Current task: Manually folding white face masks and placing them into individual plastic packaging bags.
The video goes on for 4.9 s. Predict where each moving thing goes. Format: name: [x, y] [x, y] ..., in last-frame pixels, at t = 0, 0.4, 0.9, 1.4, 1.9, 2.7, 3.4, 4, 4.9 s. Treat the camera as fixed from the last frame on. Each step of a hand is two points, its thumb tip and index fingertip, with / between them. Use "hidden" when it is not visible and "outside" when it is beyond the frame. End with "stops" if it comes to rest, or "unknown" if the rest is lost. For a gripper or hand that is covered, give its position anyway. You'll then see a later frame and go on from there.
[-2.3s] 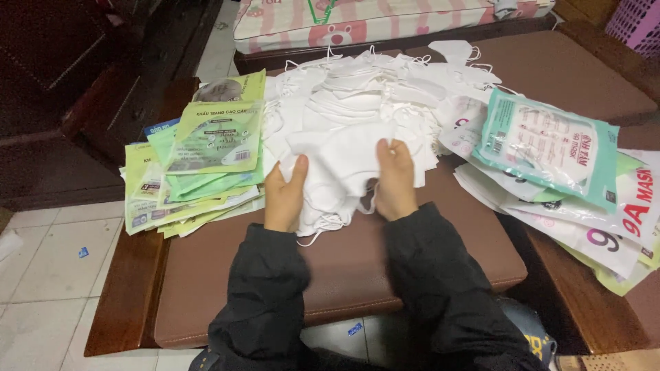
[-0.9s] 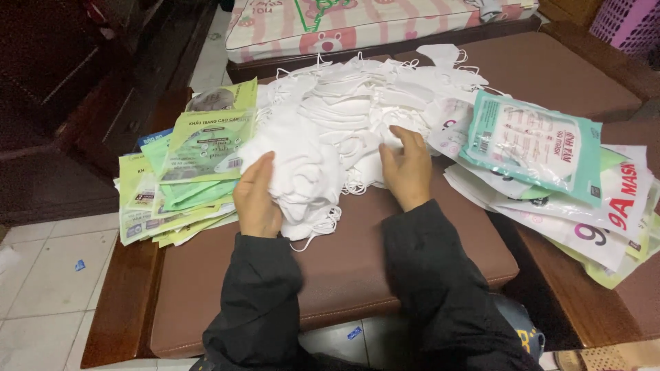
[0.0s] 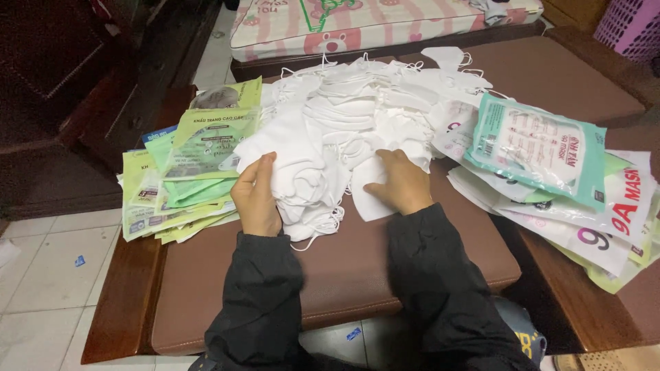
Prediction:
stack of white face masks: [287, 163] [277, 161] [312, 172] [275, 161] [281, 164] [279, 158] [285, 163] [293, 171] [282, 164]
white face mask: [373, 189] [365, 173] [333, 163] hidden hidden hidden hidden hidden hidden
white face mask: hidden hidden [412, 171] [385, 167] [389, 149] hidden hidden hidden hidden
white face mask: hidden hidden hidden hidden hidden [399, 151] [402, 149] [401, 124] hidden
left hand: [268, 157]/[271, 154] [261, 157]/[264, 153] [304, 169]/[303, 166] [262, 163]/[215, 143] [271, 161]/[269, 150] [263, 160]/[257, 153] [266, 164]/[254, 144] [276, 167]/[281, 153] [247, 156]/[252, 153]
right hand: [369, 186]/[379, 154] [381, 150]/[384, 153] [349, 161]/[349, 158] [382, 174]/[401, 141] [387, 140]/[388, 144] [391, 179]/[400, 154] [393, 177]/[400, 153] [415, 137]/[414, 133] [380, 156]/[382, 147]

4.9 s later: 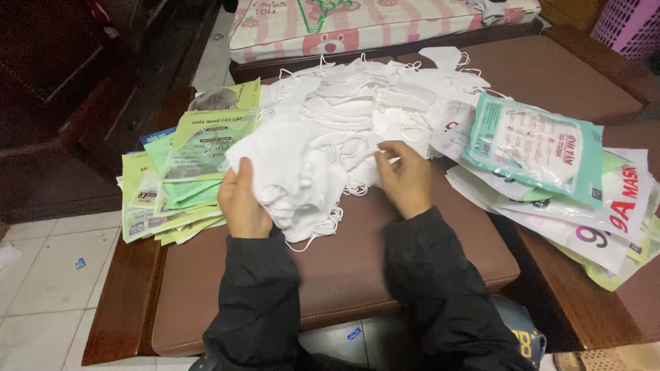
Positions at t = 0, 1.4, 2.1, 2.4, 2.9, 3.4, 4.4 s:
stack of white face masks: [280, 165] [304, 181] [346, 185] [352, 173] [356, 175] [350, 178] [347, 179]
left hand: [246, 157]/[250, 154] [285, 164]/[273, 155] [339, 233]/[332, 185] [354, 208]/[331, 165] [361, 215]/[329, 157] [357, 208]/[329, 158] [350, 198]/[343, 170]
right hand: [379, 155]/[380, 147] [371, 162]/[357, 138] [360, 188]/[359, 170] [358, 206]/[369, 147] [354, 205]/[369, 134] [352, 205]/[359, 139] [356, 192]/[370, 127]

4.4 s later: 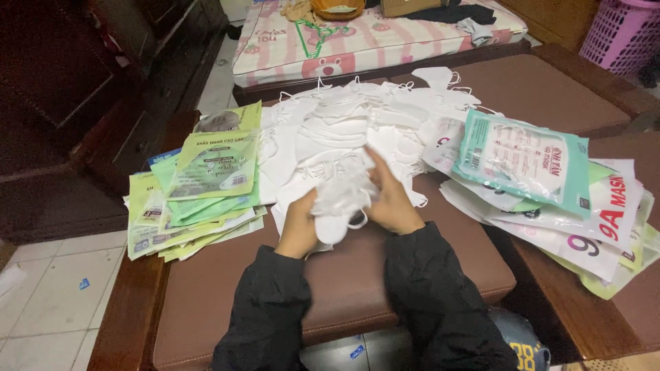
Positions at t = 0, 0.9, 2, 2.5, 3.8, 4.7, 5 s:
stack of white face masks: [343, 194] [312, 190] stops
left hand: [346, 213]/[340, 185] [299, 176]/[307, 170] stops
right hand: [353, 206]/[365, 144] [344, 195]/[348, 164] [345, 188]/[343, 173] [347, 189]/[346, 172] [344, 191]/[341, 176] [342, 191]/[338, 176] [345, 190]/[348, 159]

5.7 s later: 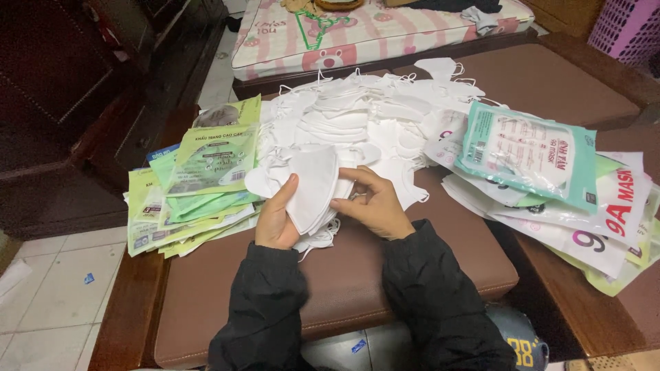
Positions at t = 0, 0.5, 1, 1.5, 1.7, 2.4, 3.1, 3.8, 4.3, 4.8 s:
stack of white face masks: [309, 185] [309, 186] [310, 186] [310, 186] [310, 186] [310, 186] [317, 187] [336, 177] [334, 178] [363, 155]
yellow-green plastic mask bag with clear window: [212, 160] [212, 160] [212, 160] [212, 160] [212, 160] [212, 160] [212, 160] [212, 160] [212, 160] [247, 121]
left hand: [299, 174]/[307, 165] [299, 174]/[306, 164] [298, 174]/[306, 165] [299, 174]/[305, 164] [299, 176]/[306, 164] [299, 175]/[306, 165] [319, 177]/[297, 161] [273, 185]/[265, 175] [263, 203]/[250, 188] [240, 187]/[213, 178]
right hand: [332, 205]/[338, 171] [337, 196]/[340, 160] [330, 207]/[329, 182] [337, 200]/[349, 148] [340, 199]/[343, 160] [341, 198]/[340, 164] [339, 192]/[357, 153] [346, 183]/[351, 168] [345, 186]/[352, 169] [367, 167]/[373, 155]

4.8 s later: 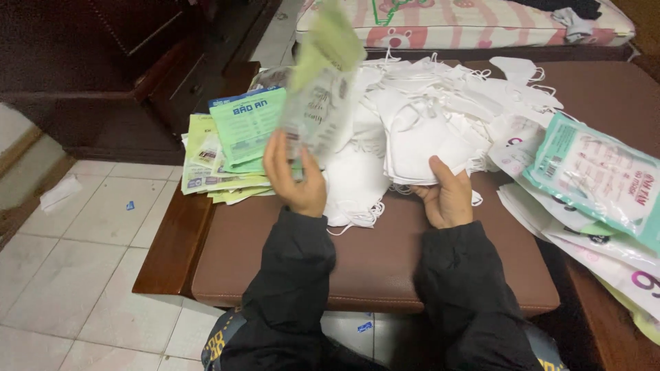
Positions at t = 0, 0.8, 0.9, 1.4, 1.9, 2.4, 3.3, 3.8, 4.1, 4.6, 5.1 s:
stack of white face masks: [428, 142] [450, 140] [449, 142] [459, 140] [456, 140] [444, 150] [416, 199] [371, 278] [366, 281] [369, 291] [369, 292]
yellow-green plastic mask bag with clear window: [320, 85] [356, 184] [362, 192] [368, 193] [348, 203] [293, 229] [276, 231] [298, 236] [290, 227] [300, 239] [311, 243]
left hand: [302, 148]/[281, 134] [304, 164]/[305, 152] [300, 158]/[293, 148] [410, 233]/[396, 197] [349, 235]/[361, 230] [305, 277]/[303, 253] [307, 262]/[306, 251] [317, 255]/[317, 241] [330, 268]/[331, 244] [342, 275]/[347, 251] [349, 283]/[360, 261]
right hand: [431, 156]/[437, 144] [457, 151]/[466, 148] [457, 152]/[468, 149] [470, 151]/[478, 153] [465, 151]/[469, 152] [450, 155]/[454, 149] [432, 207]/[426, 187] [394, 272]/[388, 248] [380, 272]/[377, 246] [369, 285]/[372, 266] [362, 294]/[369, 267]

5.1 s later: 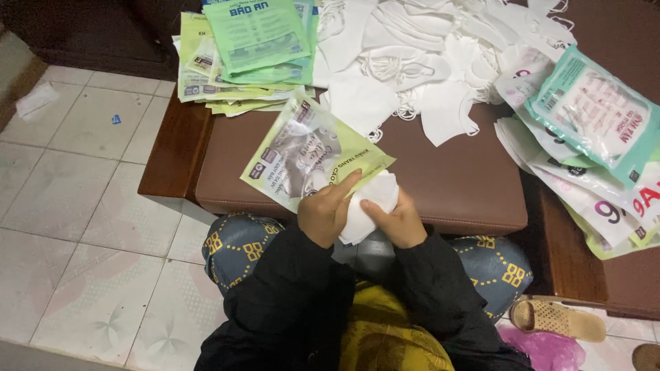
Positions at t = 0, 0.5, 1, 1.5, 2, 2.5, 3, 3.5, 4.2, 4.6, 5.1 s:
stack of white face masks: [363, 204] [345, 193] [340, 184] [329, 187] [349, 262] [366, 232] [374, 225] [623, 99] [614, 120] stops
yellow-green plastic mask bag with clear window: [312, 155] [328, 168] [325, 164] [335, 183] [352, 249] [363, 218] [374, 211] [643, 94] [620, 118] stops
white face mask: [361, 101] [361, 101] [361, 101] [361, 101] [361, 101] [361, 101] [361, 101] [361, 101] [361, 101] [352, 113] [333, 62]
left hand: [347, 193]/[359, 174] [369, 211]/[386, 193] [351, 199]/[361, 175] [381, 228]/[397, 206] [364, 233]/[361, 228] [350, 202]/[342, 188] [358, 223]/[354, 202] [349, 224]/[355, 214] [313, 174]/[316, 163] [314, 67]/[317, 67] [325, 56]/[303, 3]
right hand: [357, 205]/[365, 182] [355, 189]/[358, 165] [351, 209]/[347, 191] [322, 200]/[317, 197] [360, 232]/[357, 225] [399, 203]/[396, 188] [427, 187]/[419, 175] outside [389, 131]/[386, 122] [373, 112]/[378, 103] [344, 66]/[352, 52]

